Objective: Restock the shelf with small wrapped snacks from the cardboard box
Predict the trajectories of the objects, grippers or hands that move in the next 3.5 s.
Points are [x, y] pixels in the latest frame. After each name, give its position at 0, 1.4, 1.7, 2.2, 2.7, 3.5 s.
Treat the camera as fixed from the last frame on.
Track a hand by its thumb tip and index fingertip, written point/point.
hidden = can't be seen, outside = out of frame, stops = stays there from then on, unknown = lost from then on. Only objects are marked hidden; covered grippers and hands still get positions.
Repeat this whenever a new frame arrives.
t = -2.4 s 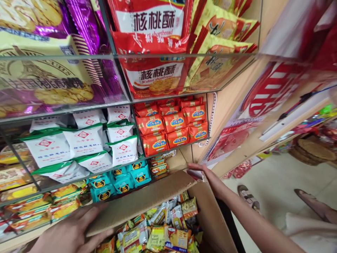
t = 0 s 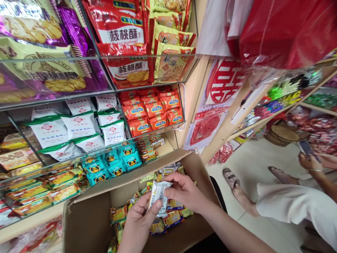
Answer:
cardboard box: [140, 211] [153, 201] [148, 198] [151, 197] [148, 202] [142, 209]
silver and gold snack packet: [160, 196] [159, 142] [155, 145] stops
left hand: [163, 202]/[162, 191] [105, 175]/[107, 177] [103, 175]/[106, 179] [104, 175]/[106, 178] [104, 174]/[105, 182] [112, 191]/[116, 178]
right hand: [163, 188]/[160, 185] [161, 144]/[161, 142] [155, 146]/[155, 143] [156, 148]/[157, 145] unknown

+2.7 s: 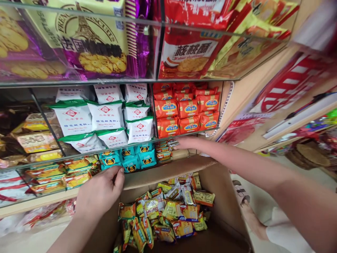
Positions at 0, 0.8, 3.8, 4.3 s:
cardboard box: [166, 211] [163, 223] [165, 209] [164, 223]
left hand: [123, 170]/[121, 178] [132, 195]/[136, 179] [126, 169]/[126, 172] [162, 211]/[166, 201]

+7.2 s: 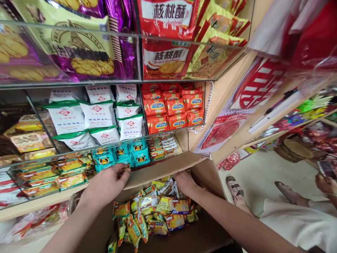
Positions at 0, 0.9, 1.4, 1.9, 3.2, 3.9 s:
cardboard box: hidden [156, 202] [156, 202] [156, 202] [153, 197] [152, 213]
silver and gold snack packet: hidden [163, 203] [160, 217] [166, 196] hidden hidden
right hand: [179, 177]/[174, 176] [168, 205]/[162, 197] [171, 218]/[163, 204] [178, 193]/[173, 185] [171, 152]/[171, 149] [179, 198]/[175, 196]

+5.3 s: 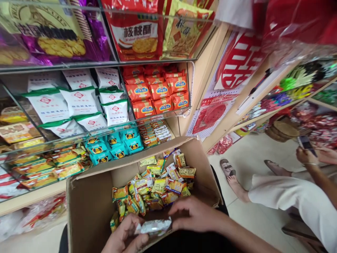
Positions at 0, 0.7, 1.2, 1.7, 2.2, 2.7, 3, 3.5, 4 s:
silver and gold snack packet: [154, 227] [134, 223] stops
silver and gold snack packet: hidden hidden [135, 201] [142, 202] [163, 180] [172, 173] stops
right hand: [172, 222]/[169, 213] [154, 193]/[154, 181] [143, 208]/[139, 192] [145, 197]/[145, 195] [169, 183]/[165, 178] [176, 177]/[175, 170] [168, 181]/[166, 179] [159, 177]/[161, 185] [159, 186]/[157, 183]

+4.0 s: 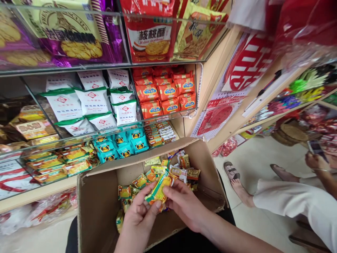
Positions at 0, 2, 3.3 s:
cardboard box: [150, 197] [150, 184] [154, 195]
left hand: [161, 203]/[156, 183] [104, 158]/[106, 165] [133, 175]/[139, 186]

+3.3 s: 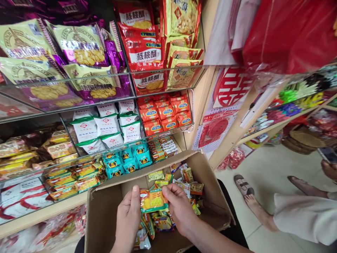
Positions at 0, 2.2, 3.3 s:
left hand: [140, 188]/[145, 199] [109, 177]/[111, 184] unknown
right hand: [164, 187]/[166, 195] [151, 160]/[152, 157] [168, 213]/[160, 214]

